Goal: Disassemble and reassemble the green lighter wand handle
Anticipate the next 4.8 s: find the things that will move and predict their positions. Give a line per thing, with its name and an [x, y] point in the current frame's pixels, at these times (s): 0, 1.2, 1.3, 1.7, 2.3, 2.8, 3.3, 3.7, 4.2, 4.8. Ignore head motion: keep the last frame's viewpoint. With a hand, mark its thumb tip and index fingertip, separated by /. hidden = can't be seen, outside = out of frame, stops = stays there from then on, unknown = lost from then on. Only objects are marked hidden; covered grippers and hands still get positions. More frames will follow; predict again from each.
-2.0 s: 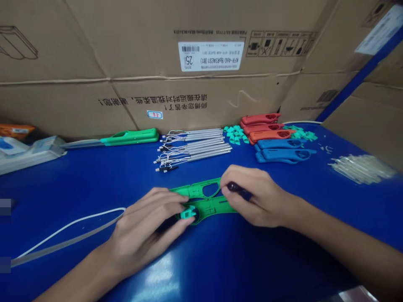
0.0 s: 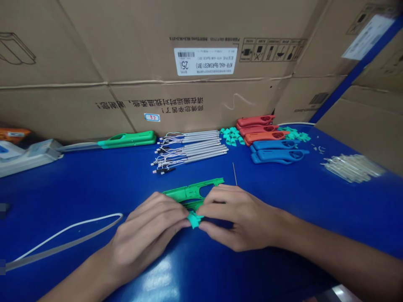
teal plastic trigger: [195, 220] [195, 220] [195, 220] [193, 215] stops
green lighter handle half: [196, 206] [196, 206] [196, 206] [196, 206] [198, 213] [199, 215] stops
left hand: [184, 223]/[193, 219] [184, 222]/[195, 219] [183, 221]/[195, 218] [177, 217]/[192, 211] [180, 208]/[185, 207] [180, 211]/[186, 210] stops
right hand: [202, 225]/[198, 224] [203, 223]/[200, 223] [204, 221]/[200, 223] [205, 219]/[200, 220] [206, 212]/[206, 216] [205, 213]/[205, 217] [206, 211]/[202, 216] [207, 210]/[206, 218] stops

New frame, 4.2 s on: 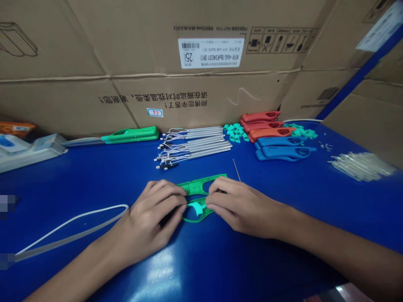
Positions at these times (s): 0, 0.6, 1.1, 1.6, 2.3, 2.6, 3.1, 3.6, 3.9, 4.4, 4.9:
metal lighter wand with wires: hidden hidden hidden hidden hidden [196, 156] [195, 162] [199, 156] [197, 157] [201, 164] [201, 161]
left hand: [182, 207]/[189, 206] [182, 207]/[188, 207] [186, 210]/[192, 205] [192, 221]/[203, 213] [192, 222]/[202, 215] [193, 223]/[201, 213] [191, 222]/[195, 209] [178, 200]/[181, 202] [166, 177]/[167, 178] [162, 172]/[160, 170] [161, 175]/[162, 177]
right hand: [210, 206]/[210, 212] [212, 206]/[210, 212] [216, 213]/[208, 215] [215, 213]/[209, 215] [217, 191]/[209, 188] [215, 158]/[210, 157] [214, 161]/[211, 158] [222, 157]/[213, 156] [223, 158]/[213, 158] [224, 160]/[219, 164] [224, 159]/[217, 161]

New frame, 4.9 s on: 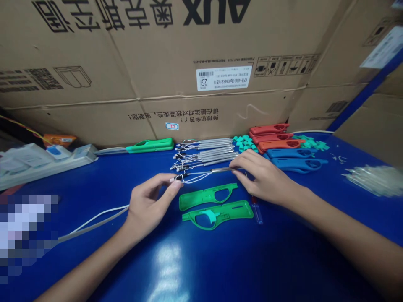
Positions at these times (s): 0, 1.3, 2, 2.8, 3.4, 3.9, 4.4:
metal lighter wand with wires: [215, 170] hidden [190, 197] [187, 209] [187, 213] stops
right hand: [235, 169]/[229, 171] [220, 199]/[208, 191] [231, 197]/[218, 188] [229, 208]/[229, 204] [229, 217]/[231, 218] [230, 219]/[232, 220] [232, 216]/[231, 221]

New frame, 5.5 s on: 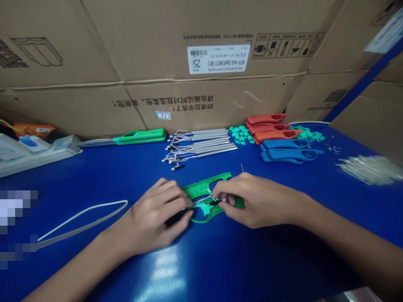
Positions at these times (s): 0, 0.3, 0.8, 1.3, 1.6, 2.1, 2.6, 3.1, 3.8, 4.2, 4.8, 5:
metal lighter wand with wires: [186, 210] [187, 208] [180, 209] [184, 208] [195, 202] [183, 209] [183, 209] [119, 229] [117, 230] stops
left hand: [190, 210]/[193, 211] [193, 207]/[193, 212] [191, 205]/[192, 208] [191, 205]/[195, 208] [190, 207]/[196, 208] [192, 209]/[197, 207] [198, 211]/[197, 207] [202, 214]/[203, 205] stops
right hand: [227, 205]/[220, 208] [226, 205]/[218, 207] [227, 205]/[219, 208] [227, 207]/[223, 215] [227, 208]/[224, 215] [230, 204]/[225, 212] [229, 206]/[220, 213] [231, 207]/[220, 214] [228, 206]/[219, 212] [229, 205]/[219, 215] [228, 206]/[215, 214] [227, 207]/[215, 215]

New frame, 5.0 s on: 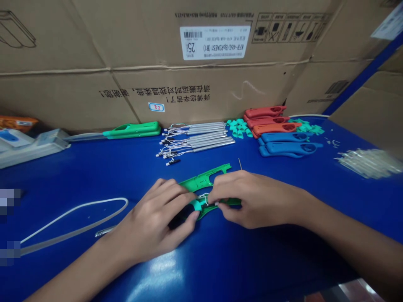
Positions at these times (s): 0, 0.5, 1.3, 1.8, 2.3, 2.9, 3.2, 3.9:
metal lighter wand with wires: [103, 232] [100, 230] [97, 232] [96, 233] [95, 232] [94, 232] [96, 232] [98, 232]
right hand: [223, 203]/[211, 211] [220, 205]/[209, 216] [217, 202]/[208, 213] [217, 202]/[209, 210] [214, 204]/[206, 213] [217, 208]/[212, 215] [217, 206]/[209, 212] [216, 204]/[206, 212]

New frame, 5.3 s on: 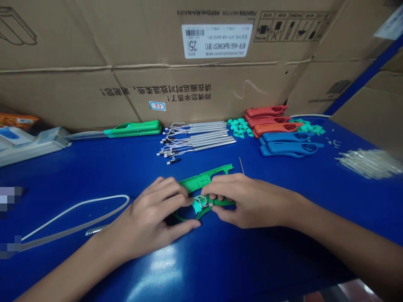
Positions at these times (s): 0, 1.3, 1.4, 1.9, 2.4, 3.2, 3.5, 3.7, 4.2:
teal plastic trigger: [197, 206] [197, 205] [197, 205] [197, 205] [197, 205] [198, 204] [196, 203] [194, 203] [200, 221]
metal lighter wand with wires: [94, 232] [93, 233] [93, 233] [91, 235] [97, 229] [94, 229] [98, 225] [100, 222] [109, 218]
left hand: [197, 221]/[195, 207] [197, 219]/[191, 204] [197, 218]/[189, 205] [196, 219]/[186, 210] [196, 217]/[184, 208] [188, 205]/[194, 204] [185, 202]/[189, 205] [183, 202]/[187, 204] [185, 213]/[195, 219]
right hand: [216, 206]/[201, 202] [216, 209]/[205, 205] [216, 209]/[207, 206] [215, 209]/[204, 206] [217, 205]/[206, 203] [216, 206]/[211, 206] [218, 208]/[223, 206] stops

